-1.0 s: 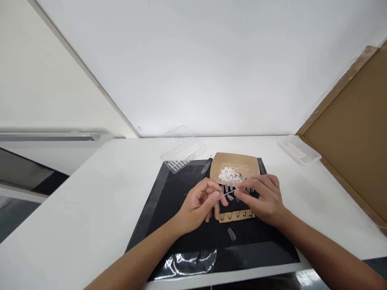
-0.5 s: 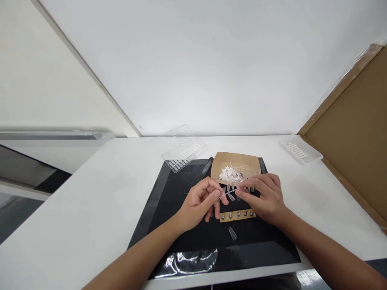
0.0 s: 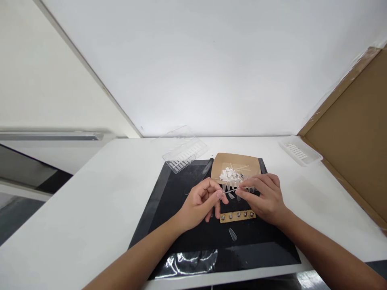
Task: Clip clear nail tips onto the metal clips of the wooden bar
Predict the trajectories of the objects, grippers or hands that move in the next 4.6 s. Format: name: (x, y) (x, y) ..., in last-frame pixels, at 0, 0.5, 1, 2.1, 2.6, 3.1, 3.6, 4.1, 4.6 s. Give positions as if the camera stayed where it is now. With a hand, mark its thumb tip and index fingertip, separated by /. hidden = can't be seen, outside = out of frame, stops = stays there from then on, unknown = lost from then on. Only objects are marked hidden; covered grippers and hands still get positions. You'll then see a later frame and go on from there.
plastic strip of clear nail tips: (234, 190) (234, 191) (231, 195) (232, 193) (235, 190) (233, 188) (233, 188) (236, 172) (213, 160)
left hand: (223, 191)/(220, 195) (227, 198)/(223, 196) (232, 203)/(227, 199) (229, 203)/(232, 202) (219, 193)/(222, 191) (212, 186)/(219, 179) (218, 192)/(227, 189) (212, 182)/(218, 179) (200, 168)/(200, 165)
right hand: (247, 187)/(239, 193) (246, 189)/(239, 195) (244, 192)/(237, 196) (244, 192)/(233, 190) (248, 187)/(239, 186) (246, 188)/(241, 189) (245, 189)/(239, 190) (250, 188)/(248, 189) (229, 213)/(224, 202)

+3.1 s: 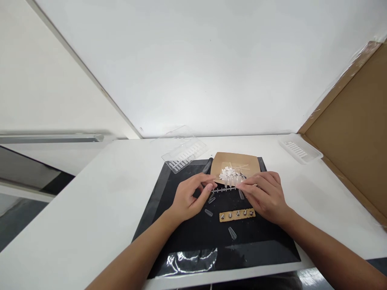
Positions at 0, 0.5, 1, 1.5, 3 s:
plastic strip of clear nail tips: (232, 188) (232, 187) (235, 172) (212, 159) (218, 160)
left hand: (210, 186)/(217, 179) (217, 192)/(226, 188) (211, 181)/(217, 178) (199, 168)/(199, 165) (204, 172)/(207, 169)
right hand: (245, 187)/(240, 188) (244, 189)/(238, 189) (249, 187)/(247, 188) (228, 212)/(223, 202) (226, 211)/(217, 198)

